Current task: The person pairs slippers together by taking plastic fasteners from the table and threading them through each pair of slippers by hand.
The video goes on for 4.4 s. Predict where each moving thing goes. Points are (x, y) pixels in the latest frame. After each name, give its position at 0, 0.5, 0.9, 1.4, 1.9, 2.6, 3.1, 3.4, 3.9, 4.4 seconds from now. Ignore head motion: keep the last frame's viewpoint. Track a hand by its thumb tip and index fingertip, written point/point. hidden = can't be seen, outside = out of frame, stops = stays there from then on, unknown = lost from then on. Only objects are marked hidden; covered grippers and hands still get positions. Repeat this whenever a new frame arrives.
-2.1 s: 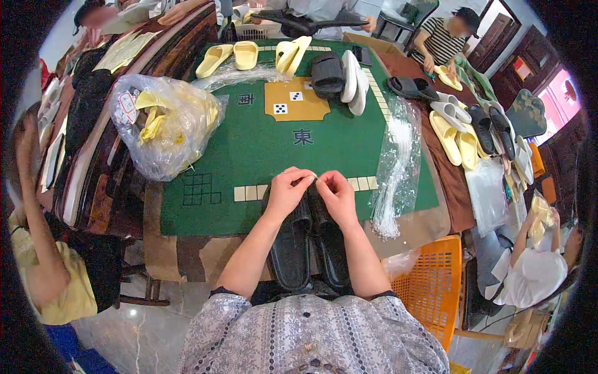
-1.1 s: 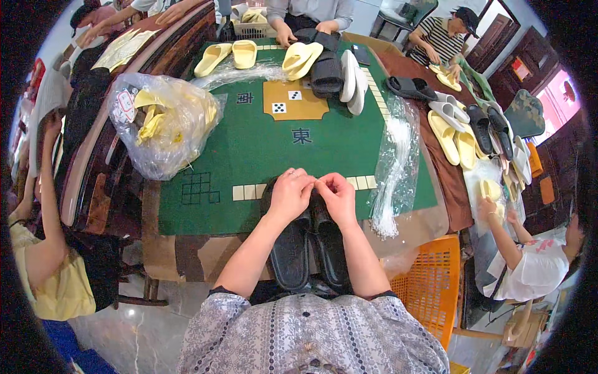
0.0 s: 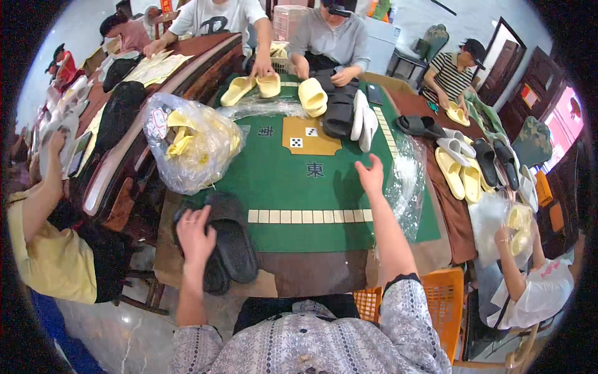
black slipper (first of pair): (201, 252) (183, 242) (175, 235) stops
black slipper (second of pair): (233, 237) (211, 229) (202, 230) stops
white slipper (first pair, A): (368, 128) (372, 132) (364, 179) (306, 250) (290, 240) (291, 231) (298, 241) (301, 242) (295, 242) (295, 242)
white slipper (first pair, B): (358, 116) (358, 129) (378, 179) (328, 228) (328, 216) (348, 227) (334, 230) stops
left hand: (211, 226)/(210, 206) (191, 215)/(191, 195) (208, 221)/(194, 194) (316, 234)/(325, 200) (316, 253)/(309, 230) (283, 234)/(278, 214) (284, 232)/(297, 215) (303, 233)/(307, 211) (317, 232)/(327, 220) (319, 237)/(328, 225)
right hand: (360, 163)/(374, 155) (374, 150)/(377, 153) (411, 209)/(414, 203) (354, 207)/(357, 202) (324, 231)/(339, 205) (361, 216)/(350, 205) (339, 221)/(335, 209) (377, 238)/(378, 229) (392, 250)/(395, 250) (388, 247)/(391, 250)

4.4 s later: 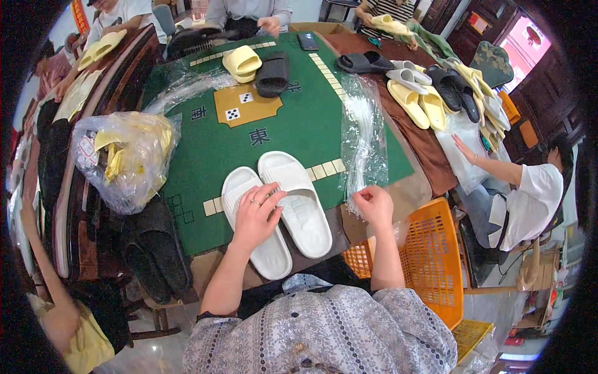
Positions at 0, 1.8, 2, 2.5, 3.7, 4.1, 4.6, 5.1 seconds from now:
thin clear plastic fastener: (355, 196) (303, 237) (280, 252) (270, 238) (256, 199) (246, 172) (249, 171) (288, 188)
left hand: (279, 209)/(283, 194) (268, 252)/(267, 251) (219, 253)/(220, 255) (253, 221)/(255, 218) (241, 171)/(239, 172) (240, 169)/(239, 172) (246, 169)/(244, 169) (280, 176)/(278, 178)
right hand: (357, 195)/(361, 197) (306, 232)/(310, 236) (320, 244)/(325, 245) (285, 254)/(286, 254) (271, 228)/(273, 227) (361, 222)/(362, 220) (338, 207)/(336, 211) (298, 206)/(303, 208)

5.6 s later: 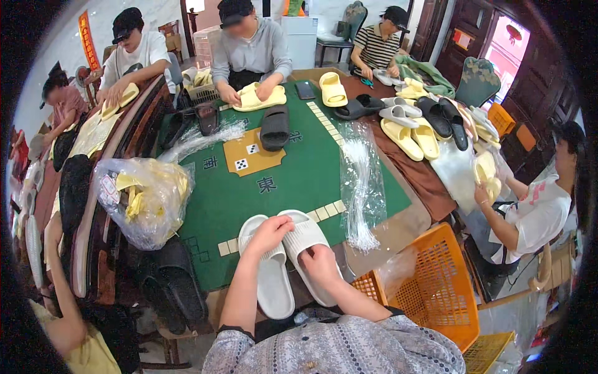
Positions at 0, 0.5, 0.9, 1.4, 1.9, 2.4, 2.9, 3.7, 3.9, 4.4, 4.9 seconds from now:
thin clear plastic fastener: (298, 235) (298, 234) (293, 225) (282, 205) (273, 205) (273, 204) (275, 204) (278, 205) (279, 206) (279, 208) (274, 207)
left hand: (292, 226)/(292, 227) (292, 224)/(295, 228) (289, 214)/(289, 217) (269, 200)/(273, 200) (265, 203)/(270, 200) (268, 204)/(272, 199) (271, 204)/(274, 199) (274, 207)/(276, 203) (275, 209)/(277, 207) (277, 213)/(278, 210) (264, 205)/(267, 203)
right hand: (303, 249)/(306, 250) (298, 252)/(305, 250) (296, 251)/(304, 249) (290, 217)/(293, 209) (276, 212)/(276, 211) (278, 208)/(278, 208) (279, 209)/(280, 210) (280, 208)/(281, 210) (281, 209)/(281, 211) (282, 210)/(283, 211) (282, 204)/(284, 204)

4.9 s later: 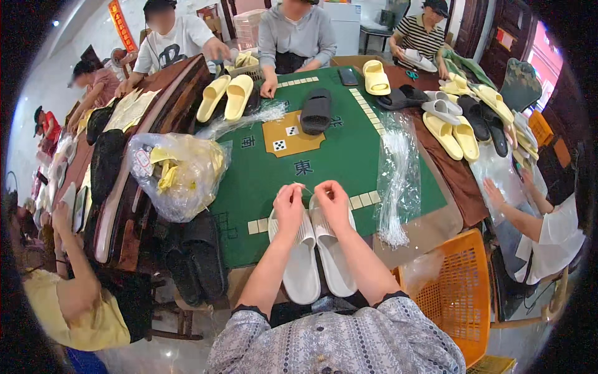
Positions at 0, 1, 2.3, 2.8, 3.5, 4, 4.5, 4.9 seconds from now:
white slipper (first pair, A): (297, 253) (174, 261) (180, 271) stops
white slipper (first pair, B): (335, 247) (217, 259) stops
white slipper (second pair, A): (417, 60) (417, 60) (417, 60) (417, 60) (417, 60) (417, 60) (386, 79) (373, 97)
white slipper (second pair, B): (421, 64) (421, 64) (421, 64) (421, 64) (421, 64) (421, 64) (389, 81) (376, 89)
left hand: (298, 188)/(301, 185) (197, 266)/(186, 241) (292, 239)/(297, 213) (310, 226)/(307, 215) (310, 228)/(307, 218) stops
right hand: (317, 188)/(319, 189) (374, 336)/(372, 352) (454, 345)/(467, 352) (455, 335)/(473, 338) (332, 210)/(327, 179) (363, 126)/(364, 124) (384, 101)/(380, 102) (379, 126)/(379, 129)

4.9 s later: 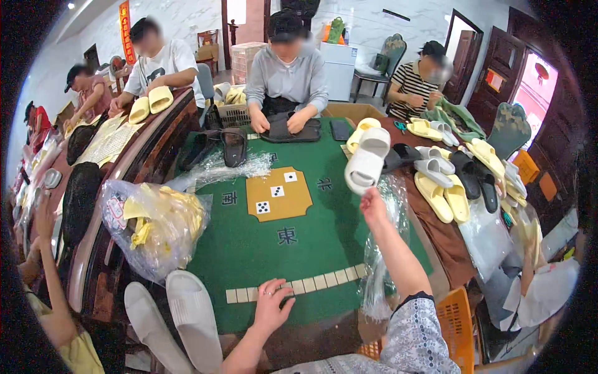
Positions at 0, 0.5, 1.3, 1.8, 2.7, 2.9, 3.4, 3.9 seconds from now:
white slipper (second pair, A): (366, 165) (282, 296) (249, 294) (285, 319) stops
white slipper (second pair, B): (371, 156) (312, 303) (302, 301) (321, 310) stops
thin clear plastic fastener: hidden hidden hidden hidden hidden hidden (357, 312) (295, 315)
left hand: (292, 300)/(290, 291) (285, 294)/(258, 273) (238, 286)/(225, 269) (278, 306)/(285, 286) (284, 307)/(287, 288) (284, 307)/(287, 289) (286, 306)/(287, 288) (293, 317)/(292, 310)
right hand: (368, 189)/(367, 192) (346, 276)/(347, 269) (320, 289)/(323, 266) (316, 295)/(303, 280) (372, 319)/(366, 316) (369, 318)/(366, 316) (359, 320)/(360, 317) (297, 319)/(301, 314)

